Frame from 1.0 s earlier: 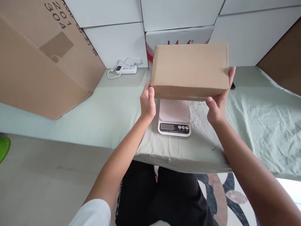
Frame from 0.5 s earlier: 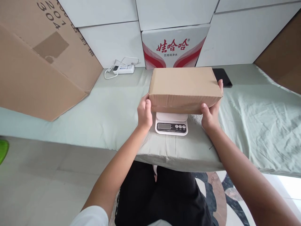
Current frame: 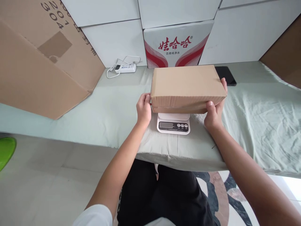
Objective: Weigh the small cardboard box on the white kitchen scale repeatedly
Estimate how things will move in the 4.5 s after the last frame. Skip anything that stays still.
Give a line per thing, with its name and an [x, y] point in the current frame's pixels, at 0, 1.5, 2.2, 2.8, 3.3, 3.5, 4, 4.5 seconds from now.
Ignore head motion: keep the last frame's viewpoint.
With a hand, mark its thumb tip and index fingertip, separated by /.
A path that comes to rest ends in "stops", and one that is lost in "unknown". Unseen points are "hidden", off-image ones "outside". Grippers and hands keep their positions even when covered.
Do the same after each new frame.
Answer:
small brown cardboard box: [187, 89] [188, 88] [192, 52] [180, 76] stops
left hand: [149, 90]/[152, 99] [151, 91]/[153, 98] [153, 74]/[159, 73] [149, 82]/[143, 79] [159, 85]/[158, 78] [159, 86]/[159, 79] stops
right hand: [207, 104]/[219, 79] [204, 107]/[220, 79] [205, 78]/[230, 47] [194, 84]/[211, 71] [190, 86]/[201, 71] [189, 86]/[199, 72] stops

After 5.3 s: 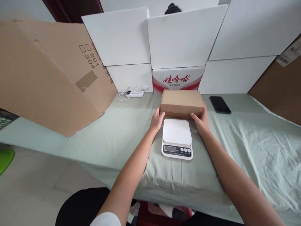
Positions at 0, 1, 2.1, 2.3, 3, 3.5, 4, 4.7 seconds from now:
small brown cardboard box: [182, 104] [183, 119] [183, 119] [183, 120] [184, 119] [186, 120] [185, 99] [180, 105]
left hand: [165, 111]/[163, 106] [158, 133]/[155, 124] [160, 134]/[156, 121] [161, 135]/[157, 121] [162, 134]/[159, 119] [162, 136]/[159, 121] [163, 109]/[161, 108] [162, 109]/[161, 109]
right hand: [190, 113]/[200, 101] [199, 135]/[213, 117] [198, 135]/[202, 121] [199, 135]/[203, 121] [199, 136]/[209, 118] [201, 136]/[212, 117] [201, 112]/[212, 96] [195, 111]/[199, 102]

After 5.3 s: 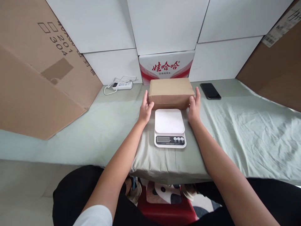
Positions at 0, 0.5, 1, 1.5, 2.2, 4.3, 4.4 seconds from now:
small brown cardboard box: [171, 94] [172, 93] [178, 92] [182, 108] [177, 110] [175, 103] [174, 88]
left hand: [153, 101]/[147, 89] [154, 102]/[150, 91] [157, 103]/[151, 88] [153, 127]/[147, 105] [149, 126]/[145, 107] [144, 97]/[154, 98] unknown
right hand: [191, 96]/[195, 86] [189, 97]/[194, 86] [197, 102]/[209, 86] [204, 123]/[216, 102] [201, 122]/[207, 103] [192, 121]/[197, 100] [192, 103]/[197, 82]

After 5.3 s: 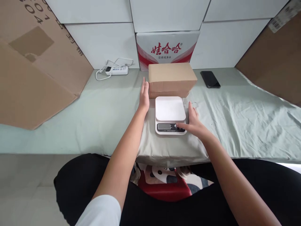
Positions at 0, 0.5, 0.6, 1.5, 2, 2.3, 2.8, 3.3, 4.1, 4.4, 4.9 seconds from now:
small brown cardboard box: [172, 80] [172, 80] [172, 80] [171, 79] [172, 79] [187, 62] [183, 95] [181, 95] stops
left hand: [145, 80]/[144, 76] [146, 80]/[148, 74] [146, 80]/[150, 75] [145, 80]/[148, 75] [148, 80]/[150, 73] [150, 78]/[147, 62] [147, 109]/[148, 91] [148, 109]/[152, 94] [112, 92]/[121, 81] [119, 95]/[125, 85] [135, 101]/[138, 93]
right hand: [175, 126]/[188, 103] [184, 106]/[199, 91] [191, 93]/[204, 81] [183, 89]/[185, 78] [183, 88]/[189, 75] [200, 85]/[226, 57] [199, 118]/[218, 90] [195, 122]/[213, 93] [208, 110]/[215, 97] [207, 110]/[212, 99] [205, 109]/[208, 100]

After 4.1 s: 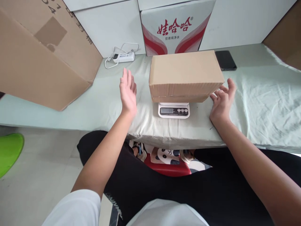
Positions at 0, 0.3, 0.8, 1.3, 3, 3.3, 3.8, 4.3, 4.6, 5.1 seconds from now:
small brown cardboard box: [185, 77] [185, 77] [185, 77] [185, 77] [185, 77] [185, 77] [183, 68] [181, 56] [182, 76] [183, 76]
left hand: [118, 76]/[126, 65] [124, 79]/[130, 71] [140, 86]/[143, 79] [145, 88]/[149, 79] [144, 64]/[152, 66] [139, 66]/[149, 64] [144, 65]/[154, 62] [145, 68]/[153, 60] [143, 92]/[150, 82] [145, 96]/[150, 85]
right hand: [216, 94]/[226, 81] [215, 94]/[222, 82] [213, 94]/[218, 84] [214, 93]/[217, 84] [205, 65]/[212, 53] [204, 65]/[208, 55] unknown

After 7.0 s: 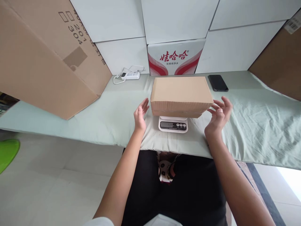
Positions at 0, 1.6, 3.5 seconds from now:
small brown cardboard box: [181, 97] [187, 87] [179, 75]
left hand: [138, 105]/[147, 99] [145, 99]/[155, 92] [154, 83]/[155, 81]
right hand: [218, 109]/[221, 98] [212, 103]/[222, 84] [191, 86]/[203, 70]

